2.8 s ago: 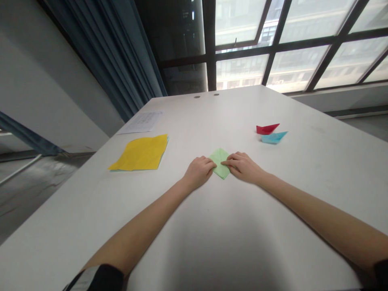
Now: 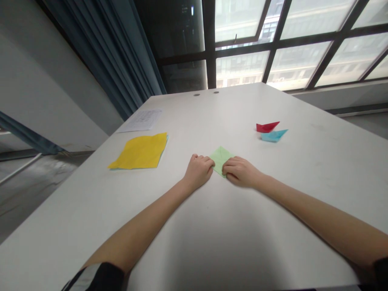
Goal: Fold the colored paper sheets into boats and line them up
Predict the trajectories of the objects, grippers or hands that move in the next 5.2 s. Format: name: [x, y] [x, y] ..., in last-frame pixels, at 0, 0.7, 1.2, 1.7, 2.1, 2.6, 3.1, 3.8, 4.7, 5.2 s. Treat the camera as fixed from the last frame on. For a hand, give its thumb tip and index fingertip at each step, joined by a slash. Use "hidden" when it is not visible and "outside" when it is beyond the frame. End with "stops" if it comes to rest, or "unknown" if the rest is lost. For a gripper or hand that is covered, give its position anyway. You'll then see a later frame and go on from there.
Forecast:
light green origami paper: [221, 161] [218, 153] [218, 141] [220, 150] [218, 160] [219, 158] [219, 162] [215, 162] [219, 165] [221, 164]
left hand: [211, 166]/[214, 166] [208, 156]/[205, 153] [208, 153]/[202, 150] [196, 153]/[193, 146] [207, 161]/[208, 161] [208, 162]/[207, 155] [203, 162]/[208, 161] [209, 162]/[206, 156] [209, 166]/[212, 165] [212, 166]/[218, 159]
right hand: [227, 173]/[225, 177] [223, 166]/[224, 162] [224, 156]/[233, 142] [235, 152]/[230, 149] [223, 175]/[220, 172] [230, 159]/[230, 150] [236, 157]/[231, 158] [225, 168]/[221, 164] [229, 168]/[221, 168] [230, 173]/[223, 174]

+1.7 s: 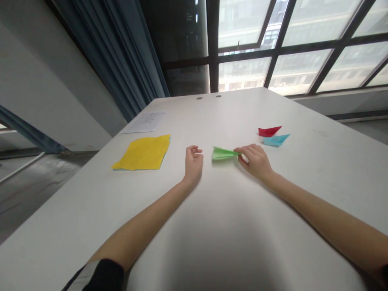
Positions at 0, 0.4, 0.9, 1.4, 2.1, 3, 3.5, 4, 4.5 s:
light green origami paper: [224, 154] [223, 163] [223, 161] [223, 165] [219, 165] [223, 168] [224, 167] [224, 167] [224, 164]
left hand: [201, 156]/[198, 149] [211, 164]/[213, 164] [212, 164]/[211, 158] [207, 165]/[212, 163] [213, 165]/[210, 159] [213, 168]/[216, 168] [216, 169]/[222, 162] [216, 169]/[219, 164] [217, 164]/[216, 164]
right hand: [239, 156]/[235, 153] [227, 178]/[224, 175] [233, 163]/[234, 153] [240, 161]/[235, 161] [229, 171]/[224, 167] [233, 171]/[225, 171] [234, 176]/[227, 177] [230, 177]/[228, 177] [228, 175]/[227, 175]

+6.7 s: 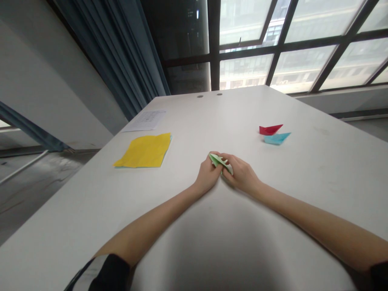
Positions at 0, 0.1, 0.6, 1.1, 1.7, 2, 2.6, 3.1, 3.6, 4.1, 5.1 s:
light green origami paper: [221, 162] [222, 163] [227, 167] [225, 169] stops
left hand: [220, 165]/[221, 157] [220, 166]/[221, 158] [216, 166]/[221, 156] [219, 173]/[227, 166] [222, 173]/[226, 163] [222, 173]/[222, 167] [220, 174]/[223, 168] [216, 166]/[221, 160] [217, 168]/[224, 167] [217, 168]/[224, 166] [213, 170]/[220, 165]
right hand: [226, 169]/[219, 157] [228, 167]/[219, 157] [232, 161]/[226, 157] [233, 171]/[226, 167] [232, 168]/[229, 166] [233, 166]/[230, 167] [231, 170]/[229, 168] [232, 165]/[229, 163] [233, 165]/[226, 164] stops

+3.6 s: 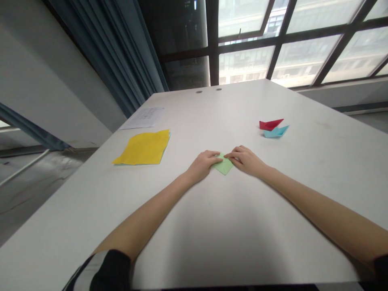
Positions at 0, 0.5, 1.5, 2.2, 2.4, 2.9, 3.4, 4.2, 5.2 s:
light green origami paper: [224, 163] [223, 164] [223, 163] [221, 155] [222, 159] [222, 161] [221, 164] [223, 163] [222, 155]
left hand: [215, 162]/[223, 161] [215, 163]/[222, 160] [211, 164]/[218, 160] [212, 156]/[212, 154] [213, 160]/[213, 157] [212, 161]/[214, 158] [215, 164]/[217, 160] [220, 166]/[220, 164] [220, 159]/[218, 160]

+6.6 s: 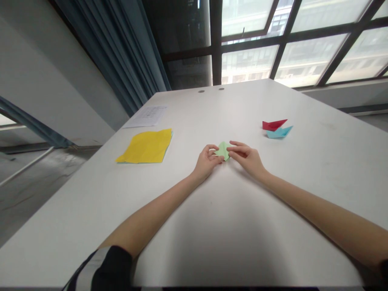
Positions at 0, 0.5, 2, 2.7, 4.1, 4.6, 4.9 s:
light green origami paper: [223, 151] [224, 152] [225, 149] [225, 157] [229, 162] [224, 151] [226, 152]
left hand: [225, 157]/[218, 150] [226, 160]/[222, 156] [221, 155]/[220, 150] [225, 156]/[217, 150] [228, 159]/[226, 161] [221, 152]/[220, 154] [224, 155]/[222, 152]

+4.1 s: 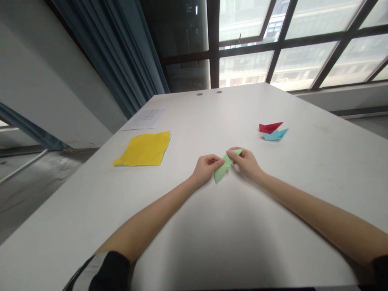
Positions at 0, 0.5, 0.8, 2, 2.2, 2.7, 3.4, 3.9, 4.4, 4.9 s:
light green origami paper: [226, 165] [222, 154] [223, 155] [230, 167] [230, 167] [259, 146] [282, 143] stops
left hand: [225, 161]/[223, 164] [218, 155]/[218, 157] [221, 157]/[220, 154] [230, 171]/[227, 162] [230, 170]/[227, 162] [232, 176]/[225, 160] [232, 175]/[225, 159] [231, 176]/[224, 160] [229, 177]/[222, 160] [192, 152]/[186, 144]
right hand: [227, 152]/[227, 154] [226, 155]/[226, 156] [229, 155]/[230, 157] [233, 169]/[227, 159] [233, 166]/[227, 161] [263, 146]/[260, 147] [284, 142]/[280, 143] [260, 152]/[254, 140] [237, 180]/[227, 158] [237, 179]/[228, 158]

